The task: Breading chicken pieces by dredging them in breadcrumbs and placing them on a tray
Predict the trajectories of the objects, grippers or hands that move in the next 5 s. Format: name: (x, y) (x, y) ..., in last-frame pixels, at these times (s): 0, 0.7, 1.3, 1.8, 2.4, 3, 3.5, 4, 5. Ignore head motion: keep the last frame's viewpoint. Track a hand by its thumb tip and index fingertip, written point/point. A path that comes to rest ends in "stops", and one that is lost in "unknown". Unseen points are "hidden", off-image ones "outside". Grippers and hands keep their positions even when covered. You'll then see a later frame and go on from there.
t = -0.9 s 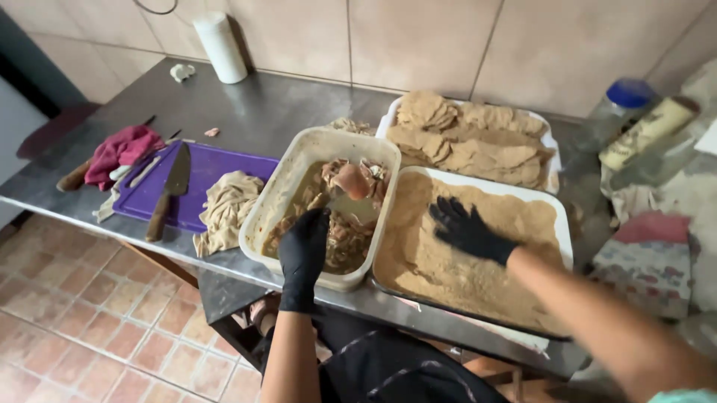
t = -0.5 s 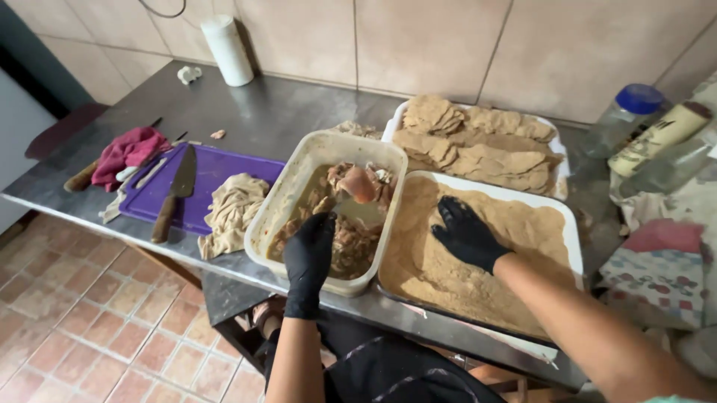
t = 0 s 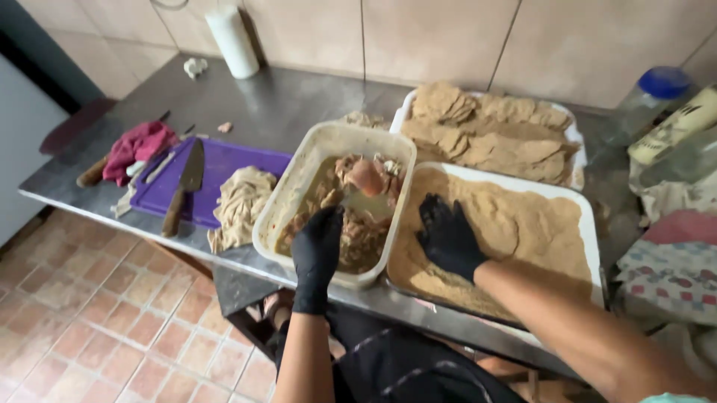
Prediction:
breaded chicken cutlet: hidden (478, 261) (486, 240) (474, 227) (514, 174) (499, 93) (510, 110) stops
pink raw chicken piece: (365, 177) (364, 182) (361, 182) (362, 180) (360, 180) (357, 182) (354, 174) (392, 173) (468, 234)
metal fork: (343, 201) (345, 206) (342, 206) (342, 204) (344, 202) (341, 197) (341, 193) (372, 190) (469, 255)
left hand: (343, 216)/(334, 208) (341, 216)/(335, 210) (340, 217)/(333, 210) (342, 216)/(334, 208) (339, 215)/(335, 208) (335, 215)/(337, 208) (334, 213)/(332, 203) (372, 203)/(364, 193) (447, 260)/(458, 258)
right hand: (419, 235)/(421, 211) (440, 244)/(442, 212) (480, 207)/(497, 218) (462, 203)/(466, 185) (505, 141)/(510, 124) (518, 65)/(530, 77) (504, 123)/(511, 113) (440, 287)/(436, 256) (491, 217)/(488, 211)

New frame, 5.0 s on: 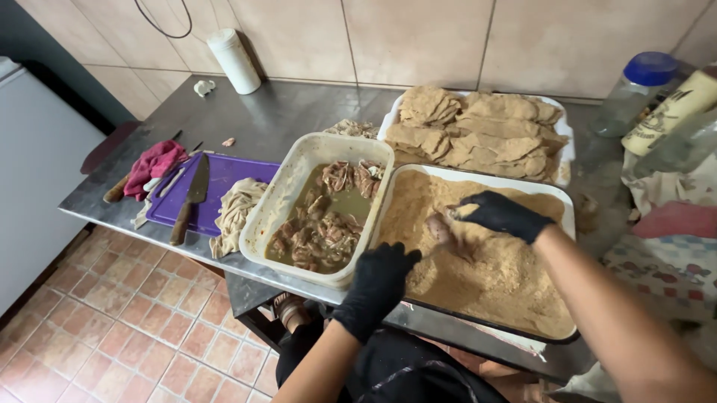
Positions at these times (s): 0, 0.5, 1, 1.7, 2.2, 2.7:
metal fork: (427, 254) (329, 204) (333, 205) (303, 201) hidden hidden
left hand: (406, 260)/(418, 257) (325, 224)/(324, 212) (324, 226)/(326, 214) (299, 217)/(299, 207) (314, 185)/(315, 178) (311, 234)/(321, 232)
right hand: (457, 216)/(457, 211) (440, 214)/(448, 194) (456, 278)/(461, 222) (414, 228)/(414, 201) (406, 229)/(403, 197) (404, 231)/(400, 199)

